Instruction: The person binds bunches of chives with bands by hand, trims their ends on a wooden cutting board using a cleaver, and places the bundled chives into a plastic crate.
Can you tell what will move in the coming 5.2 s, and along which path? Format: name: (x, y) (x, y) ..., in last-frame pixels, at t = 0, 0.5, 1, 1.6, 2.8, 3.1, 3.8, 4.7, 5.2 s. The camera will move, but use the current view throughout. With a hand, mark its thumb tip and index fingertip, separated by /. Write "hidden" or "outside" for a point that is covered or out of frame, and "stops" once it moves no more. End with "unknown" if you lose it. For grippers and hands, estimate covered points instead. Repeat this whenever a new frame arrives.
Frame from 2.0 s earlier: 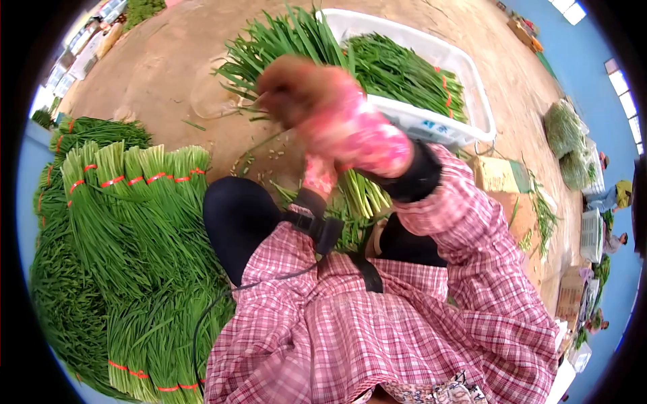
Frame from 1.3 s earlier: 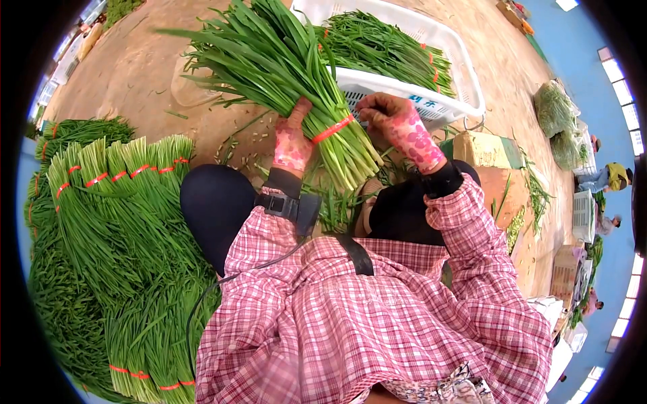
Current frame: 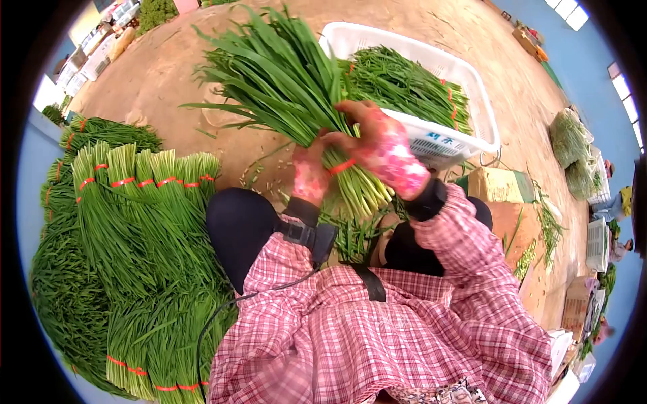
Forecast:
banded bunch of chives: (298, 103) (298, 109) (327, 105) (333, 97) (330, 104) (333, 100) (339, 93) (376, 129) (342, 133)
left hand: (324, 133)/(323, 122) (324, 137)/(321, 125) (356, 156)/(346, 140) (353, 156)/(348, 142) (334, 159)/(340, 149) (343, 161)/(342, 146) (354, 161)/(350, 153) (338, 151)/(338, 145) (334, 138)/(355, 137)
right hand: (341, 135)/(344, 118) (370, 210)/(368, 210) (324, 47)/(280, 45) (360, 52)/(371, 35) outside (426, 72)/(413, 64) (381, 63)/(376, 62) (396, 158)/(378, 163) (373, 183)/(372, 159)

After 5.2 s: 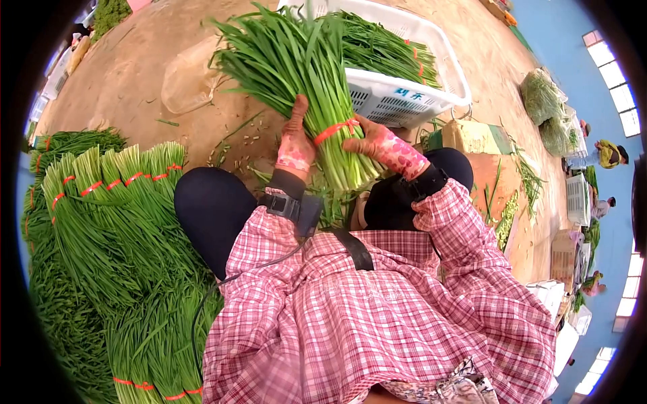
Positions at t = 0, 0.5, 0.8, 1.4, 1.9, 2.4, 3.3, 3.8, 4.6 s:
banded bunch of chives: (305, 93) (300, 90) (288, 87) (263, 97) (246, 100) (249, 90) (243, 64) (279, 68) (284, 73)
left hand: (297, 99)/(319, 97) (301, 101)/(315, 92) (292, 97)/(303, 92) (282, 99)/(278, 86) (261, 96)/(267, 88) (229, 95)/(245, 83) (284, 103)/(288, 91) (309, 109)/(306, 97) (316, 119)/(309, 108)
right hand: (343, 140)/(340, 117) (360, 114)/(357, 102) (375, 117)/(373, 105) (347, 127)/(355, 117) (355, 128)/(358, 123) (382, 102)/(380, 103) (292, 84)/(315, 36) (322, 49)/(350, 16) outside/(235, 25)

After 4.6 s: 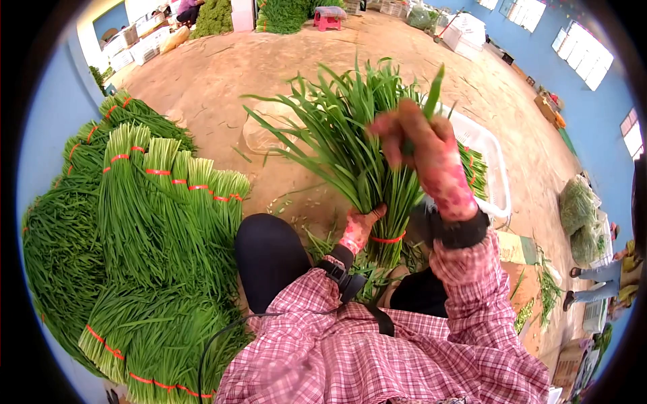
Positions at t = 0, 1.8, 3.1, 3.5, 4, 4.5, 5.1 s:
banded bunch of chives: (369, 162) (400, 166) (537, 275) (516, 258) (507, 255) stops
black-handled cleaver: hidden (542, 338) (545, 356) (555, 342) (554, 322) (554, 308) (554, 308)
left hand: (384, 207)/(379, 196) (394, 169)/(411, 159) (536, 315)/(549, 298) (518, 313)/(533, 294) (519, 309)/(529, 294) (523, 302)/(525, 298) (520, 304)/(524, 299)
right hand: (395, 107)/(375, 134) (519, 350)/(519, 348) (518, 371)/(522, 364) (527, 354)/(526, 351) (529, 338)/(523, 342) (532, 323)/(525, 332) (525, 327)/(521, 336)

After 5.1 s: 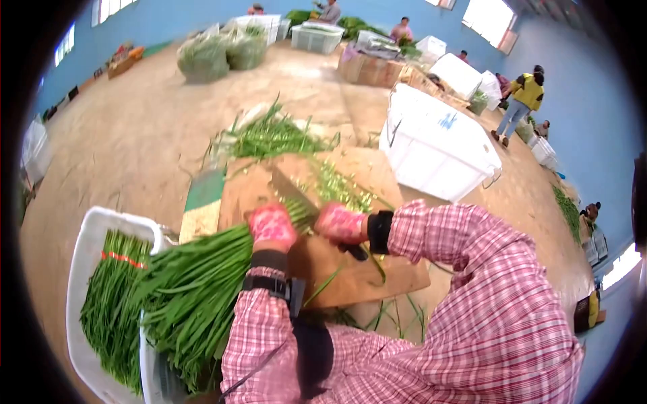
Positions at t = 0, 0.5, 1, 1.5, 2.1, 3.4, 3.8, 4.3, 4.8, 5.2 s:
banded bunch of chives: (217, 265) (222, 257) (221, 262) (220, 262) (222, 267) (222, 276) (220, 280) (269, 262) (294, 274) (290, 275)
black-handled cleaver: (301, 199) (303, 204) (291, 197) (288, 198) (321, 204) (323, 201) (338, 214) stops
left hand: (287, 227)/(281, 218) (293, 235)/(279, 220) (292, 239)/(273, 214) (296, 242)/(275, 220) (294, 233)/(277, 222) (303, 247)/(277, 214) (294, 292)/(275, 276) (277, 296)/(305, 273) (300, 296)/(313, 286) (324, 298)/(315, 287)
right hand: (320, 235)/(333, 241) (314, 238)/(327, 244) (321, 232)/(322, 226) (318, 229)/(318, 223) (333, 223)/(345, 236) (325, 235)/(320, 200) (294, 259)/(264, 224) (342, 269)/(322, 284) (340, 273)/(326, 277) (315, 266)/(314, 264)

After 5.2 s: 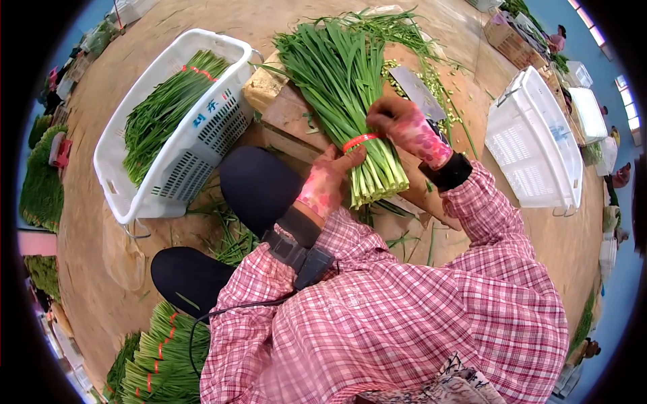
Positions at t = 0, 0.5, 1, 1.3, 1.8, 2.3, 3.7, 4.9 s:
banded bunch of chives: (346, 111) (364, 98) (331, 83) (218, 57) (98, 175) (104, 217) (116, 243) (129, 245)
left hand: (364, 148)/(362, 140) (361, 142)/(353, 131) (309, 73)/(334, 70) (172, 56)/(224, 32) (82, 190)/(97, 148) (95, 225)/(101, 189) (116, 281)/(108, 245) (122, 279)/(121, 241)
right hand: (374, 116)/(374, 117) (406, 133)/(388, 133) (399, 105)/(371, 105) (368, 69)/(348, 69) (186, 90)/(183, 61) (139, 135)/(133, 132) (111, 233)/(104, 236) outside

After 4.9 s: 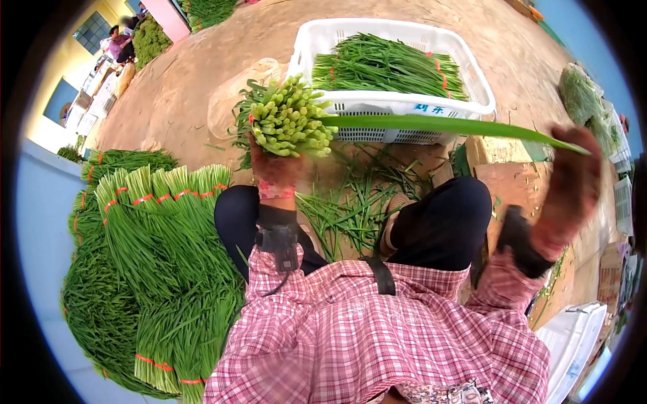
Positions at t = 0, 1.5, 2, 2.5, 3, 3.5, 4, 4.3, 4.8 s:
banded bunch of chives: (281, 119) (273, 119) (253, 125) (256, 126) (261, 125) (253, 109) (329, 117) (338, 140) (262, 118)
left hand: (244, 132)/(278, 109) (240, 138)/(267, 112) (230, 144)/(252, 115) (239, 148)/(253, 120) (241, 149)/(258, 122) (293, 145)/(302, 122) (338, 158)/(340, 147) (339, 163)/(346, 156) (248, 141)/(275, 127)
right hand: (583, 158)/(578, 137) (438, 131)/(423, 110) (417, 152)/(406, 129) (366, 122)/(366, 119) (363, 135)/(364, 133) (359, 155)/(372, 119) (348, 148)/(346, 139) (350, 154)/(349, 151) (322, 153)/(326, 125)

